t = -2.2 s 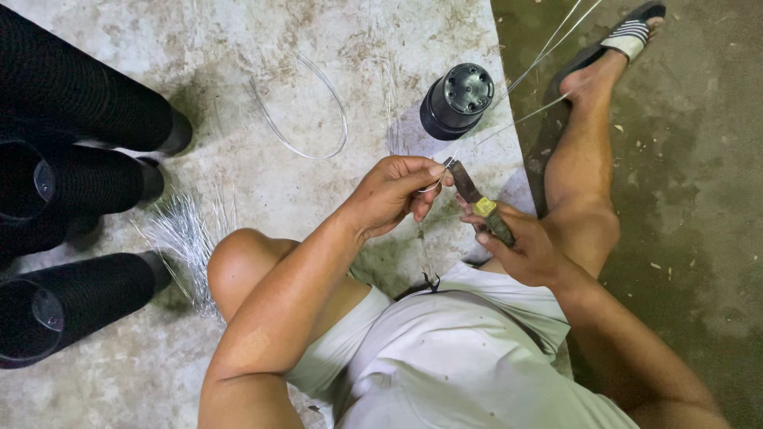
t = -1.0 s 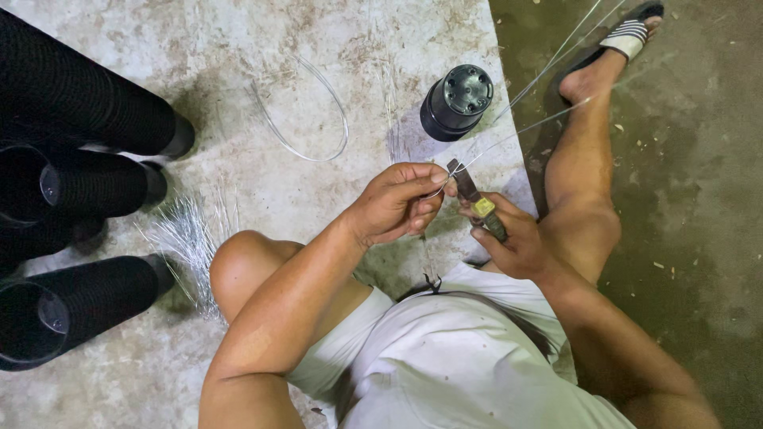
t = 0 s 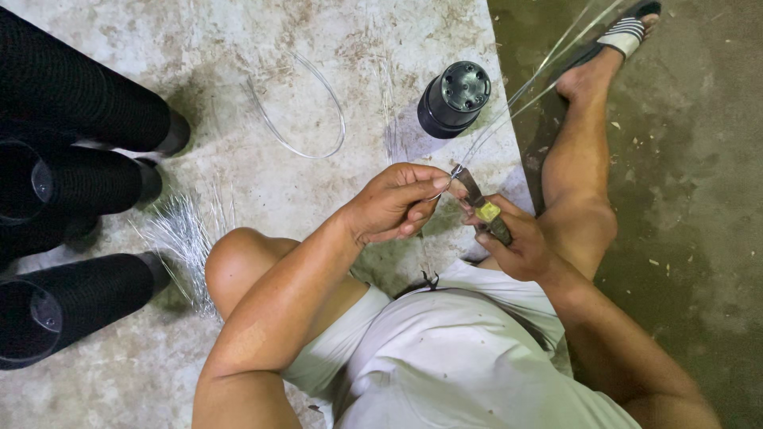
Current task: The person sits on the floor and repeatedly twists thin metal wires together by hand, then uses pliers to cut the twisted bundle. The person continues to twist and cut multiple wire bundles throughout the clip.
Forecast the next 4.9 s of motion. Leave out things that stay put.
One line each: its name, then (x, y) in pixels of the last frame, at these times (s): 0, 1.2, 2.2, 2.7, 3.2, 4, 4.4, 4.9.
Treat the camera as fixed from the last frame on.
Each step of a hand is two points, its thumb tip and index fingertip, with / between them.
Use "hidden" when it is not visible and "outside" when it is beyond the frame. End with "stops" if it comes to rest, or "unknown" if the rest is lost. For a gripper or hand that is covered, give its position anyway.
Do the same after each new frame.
twisted wire bundle with hooked end: (489, 133) (488, 119) (480, 112) (482, 113) (482, 112) (484, 116) stops
left hand: (442, 181)/(461, 195) (426, 184)/(438, 154) (425, 180)/(433, 144) (424, 183)/(436, 145) (434, 176)/(445, 151) (440, 167)/(441, 168) (443, 169)/(444, 171) (439, 164)/(447, 175)

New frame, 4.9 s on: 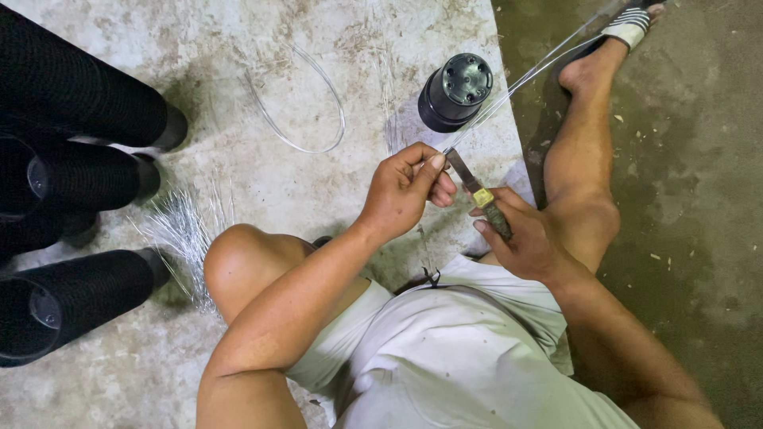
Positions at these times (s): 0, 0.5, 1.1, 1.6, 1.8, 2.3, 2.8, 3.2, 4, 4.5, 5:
pliers with yellow and pink handles: (480, 197) (480, 196) (483, 203) (482, 204) (485, 206) (484, 201) (477, 199) (476, 199) (486, 158) (478, 83) (475, 81)
twisted wire bundle with hooked end: (486, 114) (489, 118) (491, 126) (494, 131) (496, 134) (495, 126) (486, 120) (480, 115) (471, 111) (468, 101) (487, 110)
left hand: (439, 159)/(447, 169) (439, 159)/(447, 171) (438, 162)/(449, 176) (440, 164)/(448, 179) (441, 168)/(451, 182) (450, 185)/(439, 165) (427, 179)/(434, 158) (435, 169)/(432, 169) (432, 159)/(440, 155) (427, 153)/(435, 150) (437, 159)/(441, 156)
right hand: (481, 225)/(477, 213) (481, 229)/(469, 211) (481, 232)/(470, 212) (480, 230)/(472, 214) (479, 228)/(473, 215) (479, 222)/(476, 216) (477, 227)/(474, 222) (476, 227)/(474, 221) (485, 193)/(487, 188) (470, 116)/(488, 105) (479, 139)/(456, 128)

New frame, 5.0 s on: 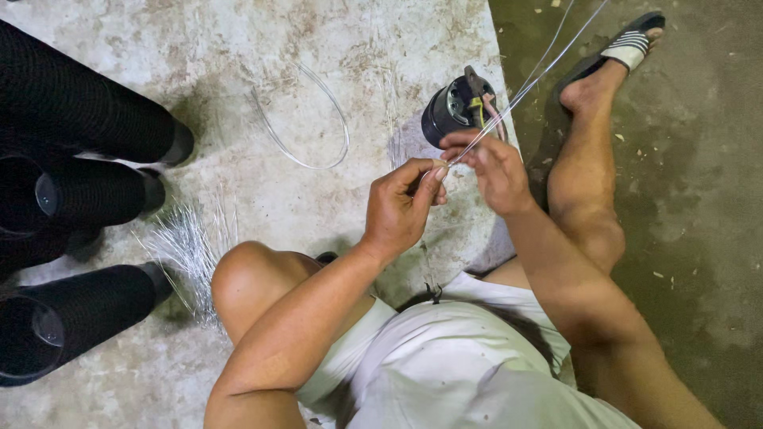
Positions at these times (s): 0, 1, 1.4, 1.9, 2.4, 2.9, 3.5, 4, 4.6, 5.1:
twisted wire bundle with hooked end: (489, 127) (420, 141) (418, 156) (423, 129) (325, 166) hidden hidden hidden hidden hidden
left hand: (441, 174)/(444, 172) (432, 173)/(437, 163) (421, 152)/(427, 149) (426, 161)/(412, 139) (419, 178)/(383, 133) (371, 177)/(327, 137) (259, 153)/(237, 128) (287, 149)/(268, 123) (282, 139)/(265, 113) (280, 112)/(255, 86)
right hand: (481, 155)/(458, 145) (445, 205)/(443, 201) (447, 220)/(444, 226) (437, 190)/(432, 185) (339, 201)/(338, 200) (326, 253)/(324, 246) (366, 162)/(369, 162) (352, 148)/(356, 149) (364, 156)/(366, 151) (367, 163)/(363, 159)

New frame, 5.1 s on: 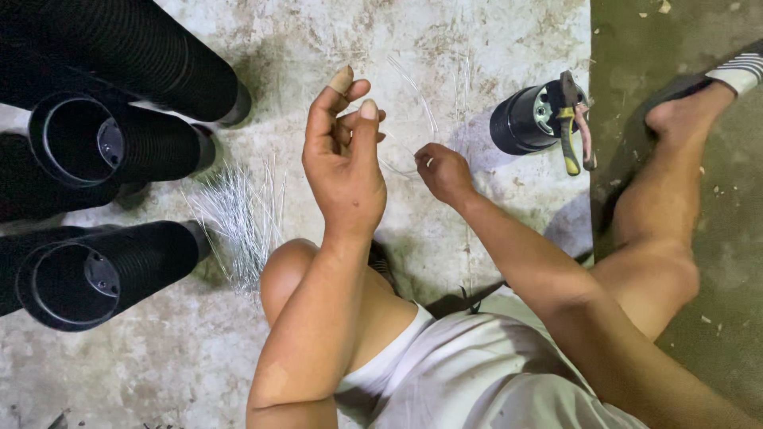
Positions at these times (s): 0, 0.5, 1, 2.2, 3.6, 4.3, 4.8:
long curved thin wire strands: (403, 172) (413, 183) (440, 266) (509, 175) (645, 197) (505, 186) (497, 195)
left hand: (371, 110)/(347, 74) (378, 112)/(351, 74) (414, 129)/(397, 94) (464, 167)/(468, 156) (412, 148)/(420, 119) (411, 137)/(426, 124) (402, 127)/(411, 130)
right hand: (424, 162)/(421, 156) (438, 173)/(440, 171) (457, 196)/(454, 195) (538, 202)/(536, 192) (634, 170)/(632, 164) (540, 219)/(538, 207) (526, 231)/(522, 217)

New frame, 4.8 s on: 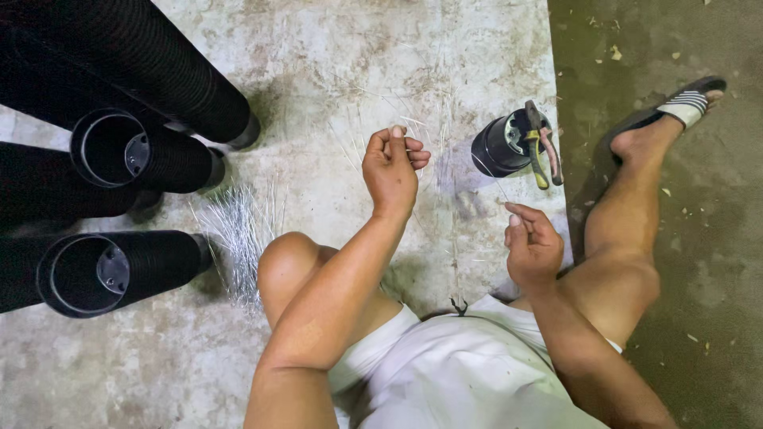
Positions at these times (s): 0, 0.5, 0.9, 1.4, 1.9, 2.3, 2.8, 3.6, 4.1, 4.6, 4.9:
long curved thin wire strands: (475, 161) (445, 191) (423, 227) (428, 219) (427, 201) (434, 199) (475, 210) (487, 214) (484, 214) (477, 181) (475, 173)
left hand: (398, 130)/(407, 135) (413, 135)/(424, 132) (436, 145)/(445, 143) (434, 147)/(443, 147) (413, 150)/(422, 151) (423, 142)/(432, 146) (406, 149)/(414, 151) (411, 165)/(418, 162) (420, 164)/(426, 165) (492, 205)/(494, 192) (512, 220)/(515, 202)
right hand: (511, 220)/(506, 208) (471, 237)/(460, 231) (439, 271)/(429, 275) (441, 261)/(430, 259) (424, 231)/(425, 219) (444, 218)/(443, 216) (531, 241)/(537, 234) (550, 248)/(553, 243) (542, 242)/(543, 241) (528, 212)/(527, 215) (516, 221)/(516, 222)

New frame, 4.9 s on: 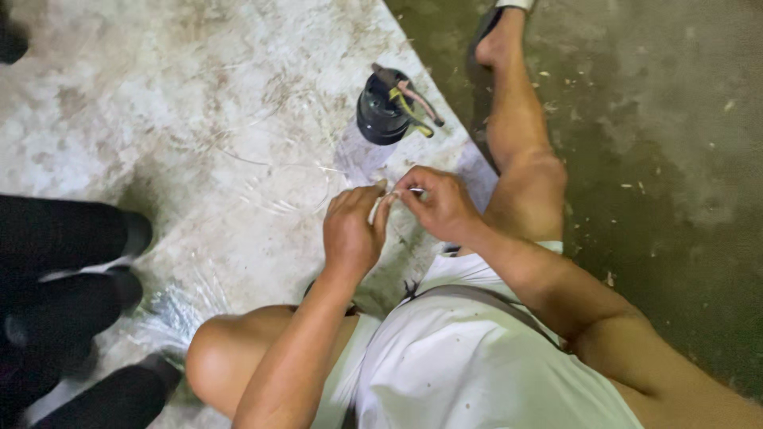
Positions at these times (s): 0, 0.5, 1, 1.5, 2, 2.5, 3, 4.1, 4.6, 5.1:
long curved thin wire strands: (334, 170) (338, 185) (288, 178) (312, 169) (320, 177) (317, 177) (330, 165) (291, 199) (331, 179) (338, 177)
left hand: (389, 198)/(382, 179) (367, 208)/(367, 204) (360, 200)/(360, 198) (368, 202)/(367, 203) (375, 205)/(369, 218) (375, 219)/(371, 229) (383, 219)/(386, 231) (379, 232)/(379, 225) (380, 211)/(385, 227) (377, 204)/(382, 213)
right hand: (400, 191)/(402, 191) (378, 210)/(375, 211) (380, 200)/(378, 202) (387, 198)/(384, 198) (391, 206)/(387, 201) (402, 219)/(390, 214) (398, 225)/(396, 219) (399, 219)/(397, 223) (391, 218)/(392, 212) (395, 193)/(391, 195)

